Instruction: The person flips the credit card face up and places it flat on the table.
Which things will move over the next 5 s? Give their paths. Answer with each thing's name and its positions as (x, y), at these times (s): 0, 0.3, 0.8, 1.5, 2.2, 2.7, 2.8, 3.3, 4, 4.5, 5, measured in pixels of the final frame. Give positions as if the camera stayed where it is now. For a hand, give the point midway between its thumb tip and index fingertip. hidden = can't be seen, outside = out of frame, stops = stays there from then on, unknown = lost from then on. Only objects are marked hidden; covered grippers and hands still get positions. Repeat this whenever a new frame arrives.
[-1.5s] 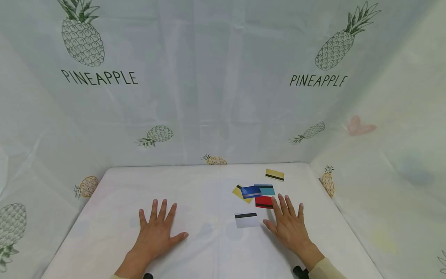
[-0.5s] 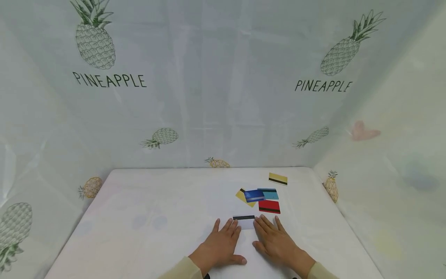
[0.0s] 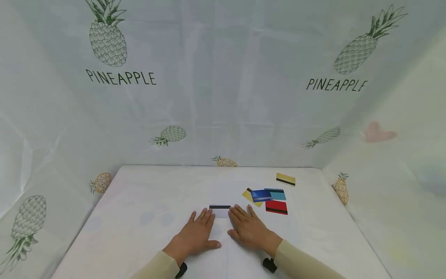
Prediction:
silver-white credit card: (220, 212) (210, 209) (209, 208) (209, 209) (208, 208) (207, 207) (208, 206) (209, 202) stops
left hand: (218, 234) (208, 230) (203, 222) (202, 211) (202, 211) (202, 209) (202, 207) (206, 204) (210, 204) (211, 206) (204, 205)
right hand: (229, 226) (220, 223) (219, 216) (216, 211) (216, 210) (215, 209) (215, 208) (213, 204) (210, 204) (210, 207) (215, 203)

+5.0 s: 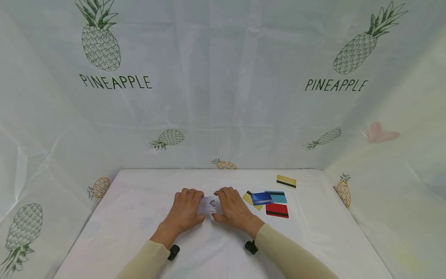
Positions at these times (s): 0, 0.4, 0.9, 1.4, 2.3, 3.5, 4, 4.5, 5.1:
silver-white credit card: (206, 205) (204, 206) (202, 205) (201, 205) (201, 205) (182, 196) stops
left hand: (202, 209) (198, 209) (193, 208) (192, 208) (202, 225) (184, 218) stops
right hand: (214, 207) (212, 208) (212, 207) (211, 207) (209, 220) unknown

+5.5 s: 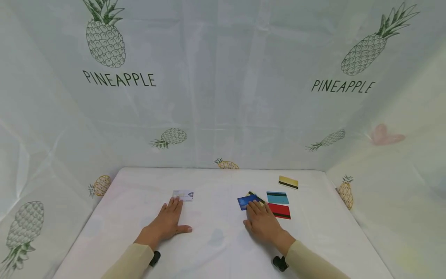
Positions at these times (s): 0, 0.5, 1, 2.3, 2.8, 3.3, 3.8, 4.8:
dark blue credit card: (248, 202) (235, 209) (225, 213) (217, 220) stops
right hand: (247, 217) (233, 226) (222, 230) (225, 221) stops

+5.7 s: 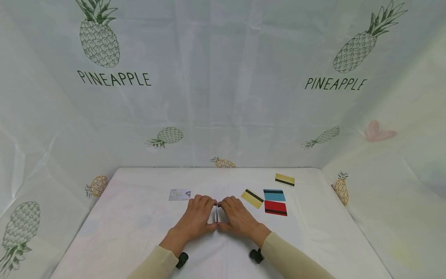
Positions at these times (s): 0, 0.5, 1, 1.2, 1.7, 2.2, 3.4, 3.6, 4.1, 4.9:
dark blue credit card: (217, 214) (211, 214) (210, 213) (210, 213) (208, 213) (207, 213) (207, 214) (207, 214) (205, 213) (186, 211)
left hand: (217, 217) (211, 216) (208, 216) (208, 216) (203, 216) (201, 216) (201, 218) (202, 223) (207, 233) (187, 231)
right hand: (217, 218) (218, 216) (218, 215) (218, 216) (217, 217) (217, 217) (217, 217) (217, 220) (214, 227) (194, 225)

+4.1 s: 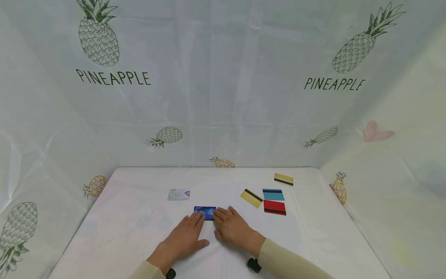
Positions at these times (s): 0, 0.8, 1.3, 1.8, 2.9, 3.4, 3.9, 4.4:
dark blue credit card: (204, 213) (185, 211) (177, 210) stops
gold credit card: (252, 198) (252, 198) (252, 198) (252, 198) (251, 198) (240, 200) (225, 209) (218, 213)
left hand: (207, 233) (186, 231) (178, 229) (177, 229) unknown
right hand: (213, 226) (193, 225) (185, 224) (185, 224) (248, 211) (239, 216) (225, 225) (219, 229)

